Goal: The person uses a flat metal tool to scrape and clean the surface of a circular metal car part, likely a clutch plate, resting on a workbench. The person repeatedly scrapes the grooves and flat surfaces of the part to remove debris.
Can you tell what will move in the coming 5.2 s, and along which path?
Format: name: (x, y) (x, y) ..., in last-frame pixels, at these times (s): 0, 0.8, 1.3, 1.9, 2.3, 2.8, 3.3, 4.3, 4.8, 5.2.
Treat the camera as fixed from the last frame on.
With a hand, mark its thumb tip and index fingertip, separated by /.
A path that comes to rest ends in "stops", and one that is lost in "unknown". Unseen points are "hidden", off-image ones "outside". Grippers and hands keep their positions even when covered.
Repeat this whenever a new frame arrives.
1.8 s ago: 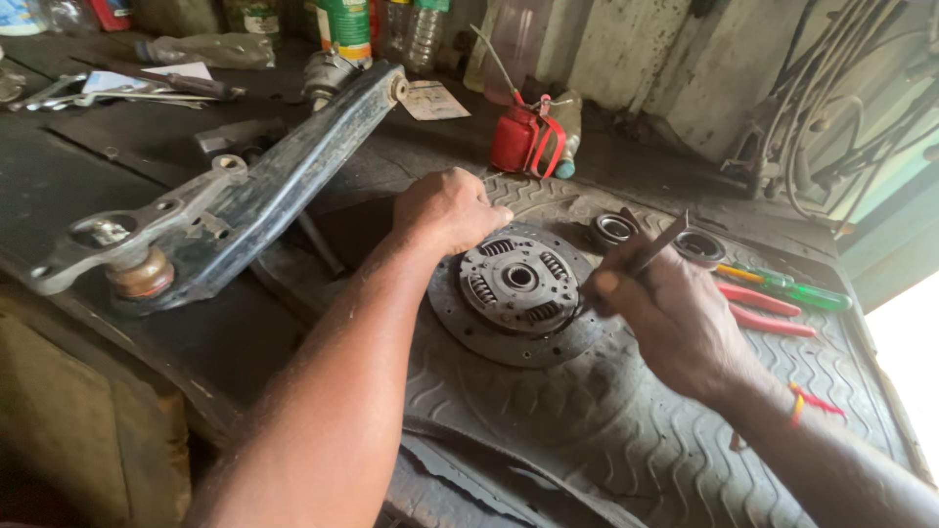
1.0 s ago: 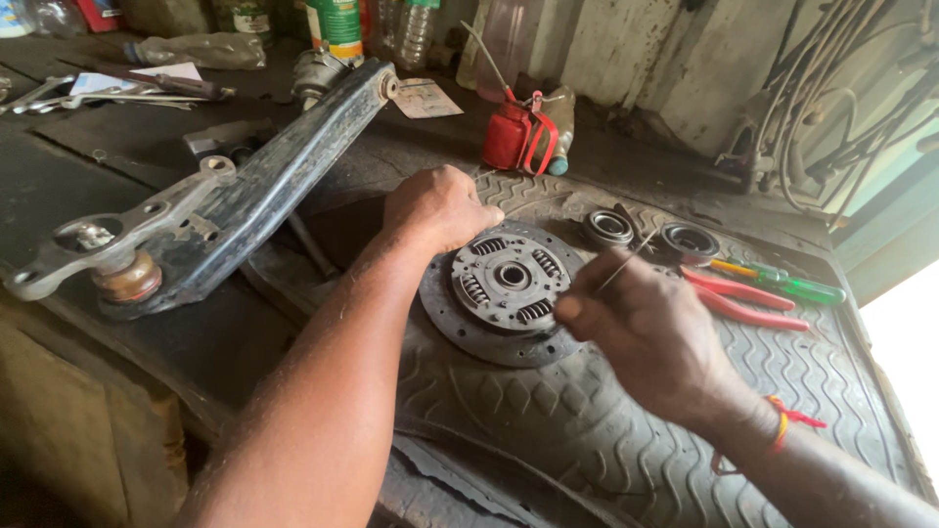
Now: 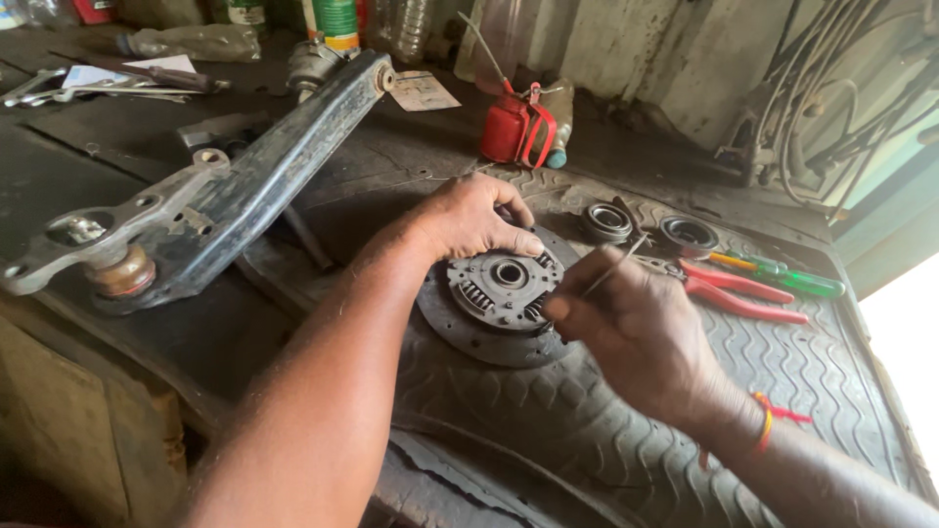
round metal clutch plate: (508, 285) (513, 292) (512, 293) (514, 294) (511, 295) (523, 299) (527, 304) stops
flat metal scraper blade: (594, 285) (618, 267) (655, 239) (624, 258) (598, 269) (620, 256) (659, 240) (609, 266) (640, 245) (634, 253)
left hand: (537, 254)/(525, 227) (531, 250)/(497, 230) (528, 246)/(500, 231) (522, 244)/(491, 232) (521, 243)/(490, 230) (523, 238)/(492, 229) (537, 262)/(527, 235) (532, 258)/(522, 234) (531, 257)/(521, 236) (526, 252)/(510, 236)
right hand: (556, 308)/(577, 295) (579, 276)/(598, 275) (625, 244)/(628, 243) (594, 267)/(606, 269) (566, 288)/(584, 276) (595, 267)/(605, 251) (636, 232)/(617, 230) (575, 289)/(594, 290) (603, 250)/(626, 250) (594, 265)/(620, 267)

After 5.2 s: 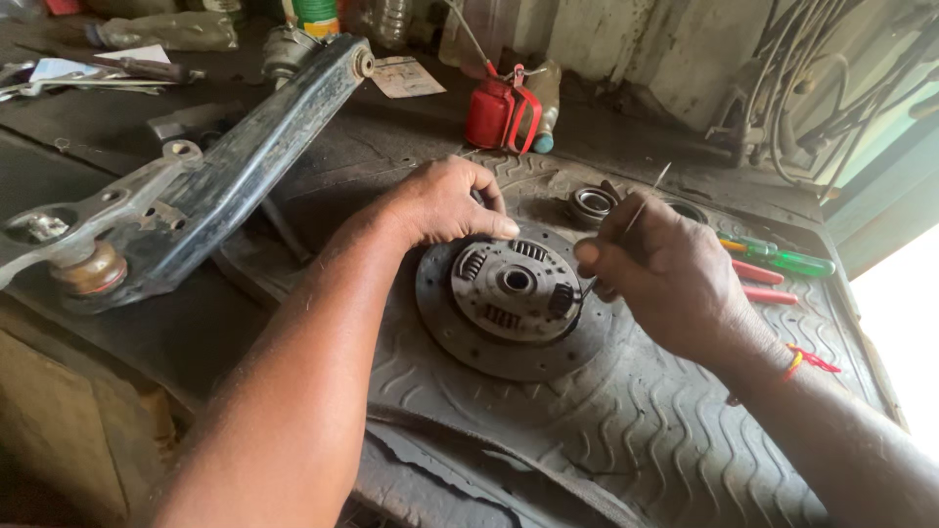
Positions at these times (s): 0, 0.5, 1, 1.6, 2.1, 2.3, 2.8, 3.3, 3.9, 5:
flat metal scraper blade: (622, 235) (584, 264) (656, 205) (628, 243) (671, 207) (646, 214) (638, 212) (621, 230) (606, 230) (623, 231)
left hand: (512, 238)/(495, 221) (516, 237)/(496, 219) (525, 234)/(508, 201) (517, 238)/(498, 220) (519, 231)/(501, 194) (513, 228)/(502, 198) (507, 229)/(495, 213) (511, 228)/(499, 207) (509, 228)/(498, 207) (511, 228)/(501, 196)
right hand: (581, 248)/(607, 250) (540, 289)/(567, 281) (607, 210)/(628, 212) (585, 267)/(610, 268) (631, 200)/(640, 197) (619, 216)/(627, 214) (601, 217)/(615, 221) (581, 249)/(605, 257) (577, 253)/(598, 242) (578, 255)/(599, 253)

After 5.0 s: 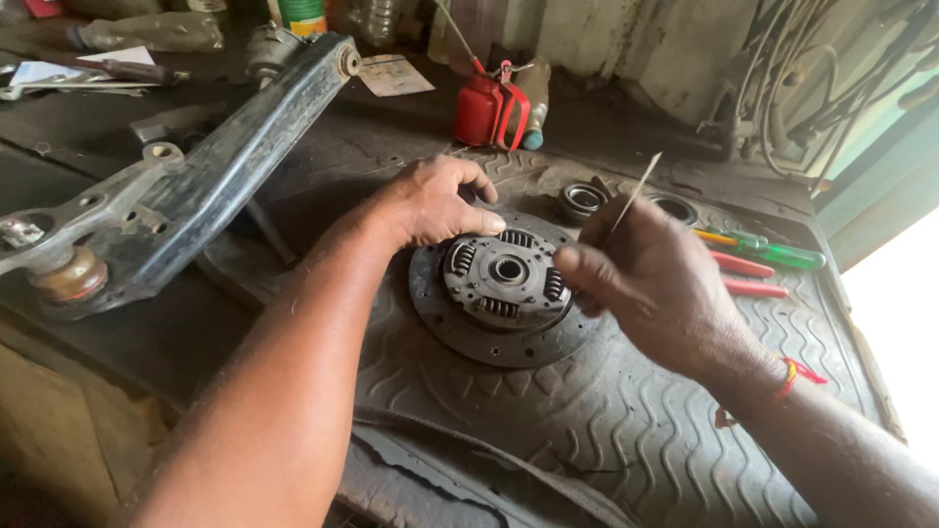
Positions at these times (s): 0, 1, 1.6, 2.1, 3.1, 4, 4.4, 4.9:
flat metal scraper blade: (612, 232) (600, 237) (575, 260) (604, 230) (600, 232) (618, 234) (625, 225) (593, 256)
left hand: (503, 229)/(494, 197) (504, 237)/(489, 203) (503, 238)/(481, 210) (507, 238)/(491, 194) (503, 242)/(492, 207) (497, 238)/(489, 215) (494, 237)/(481, 217) (496, 222)/(472, 207)
right hand: (567, 256)/(588, 253) (569, 273)/(586, 259) (549, 295)/(568, 260) (571, 260)/(595, 239) (567, 268)/(592, 256) (600, 241)/(617, 222) (581, 251)/(603, 241) (562, 293)/(591, 277)

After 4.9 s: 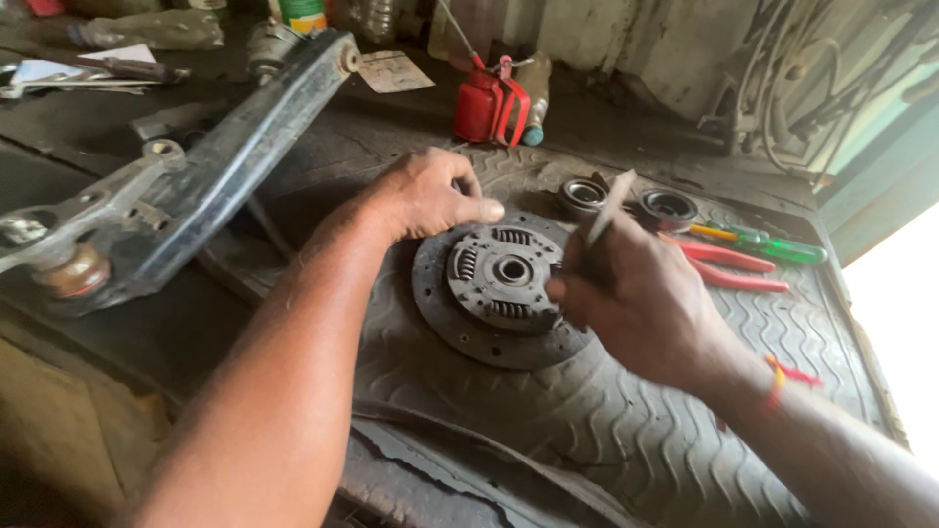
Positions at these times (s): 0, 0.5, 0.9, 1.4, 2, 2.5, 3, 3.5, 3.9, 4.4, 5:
flat metal scraper blade: (587, 249) (658, 192) (607, 234) (607, 234) (684, 195) (656, 208) (682, 184) (616, 212) (600, 219) (619, 208) (599, 215)
left hand: (493, 217)/(468, 203) (500, 232)/(492, 208) (496, 228)/(490, 211) (495, 227)/(489, 210) (494, 203)/(481, 190) (488, 200)/(470, 184) (489, 203)/(473, 188) (490, 203)/(477, 190) stops
right hand: (557, 286)/(585, 270) (617, 216)/(637, 204) (572, 268)/(588, 254) (575, 267)/(586, 254) (644, 223)/(643, 201) (625, 220)/(631, 211) (628, 203)/(634, 193) (586, 232)/(586, 222) (581, 239)/(590, 227) (598, 234)/(603, 235) (575, 236)/(586, 227)

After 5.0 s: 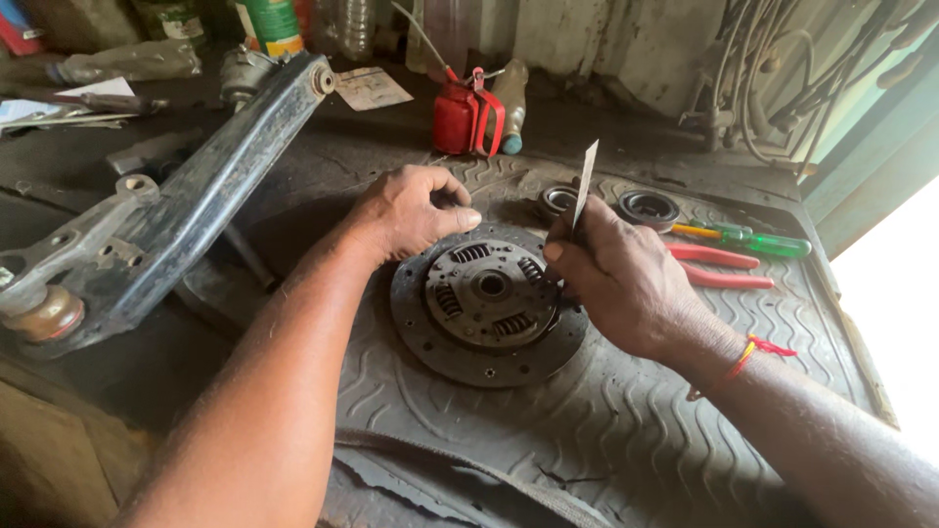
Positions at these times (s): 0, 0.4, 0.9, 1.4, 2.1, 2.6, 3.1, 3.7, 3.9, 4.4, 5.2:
flat metal scraper blade: (575, 224) (573, 225) (585, 221) (610, 207) (599, 230) (589, 239) (597, 227) (590, 227) (567, 255) (565, 267) (608, 230)
right hand: (552, 247)/(564, 237) (554, 249)/(565, 240) (564, 245)/(571, 247) (571, 231)/(579, 209) (566, 245)/(574, 228) (561, 265)/(560, 254) (577, 234)/(591, 241) (565, 239)/(577, 251) (538, 278)/(550, 290) (547, 293)/(548, 281) (587, 245)/(595, 228)

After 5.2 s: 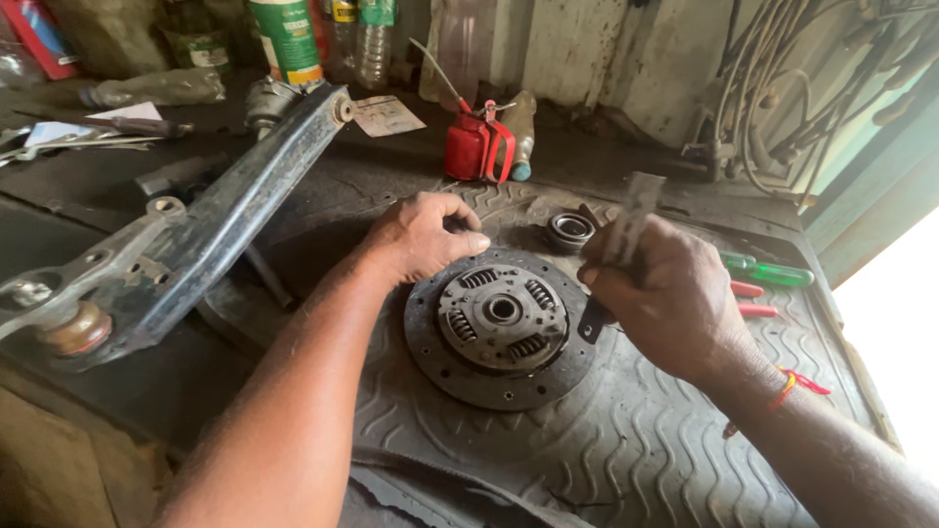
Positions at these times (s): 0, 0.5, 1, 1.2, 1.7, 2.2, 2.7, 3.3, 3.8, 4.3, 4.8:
flat metal scraper blade: (616, 258) (615, 256) (614, 258) (615, 258) (609, 261) (620, 294) (579, 301) (651, 290) (612, 309) (620, 304) (631, 303)
right hand: (596, 272)/(603, 256) (593, 265)/(608, 241) (591, 272)/(595, 242) (593, 271)/(599, 245) (577, 273)/(579, 253) (590, 288)/(611, 189) (594, 285)/(561, 252) (603, 280)/(599, 308) (577, 293)/(587, 305) (575, 289)/(584, 317) (581, 295)/(587, 313)

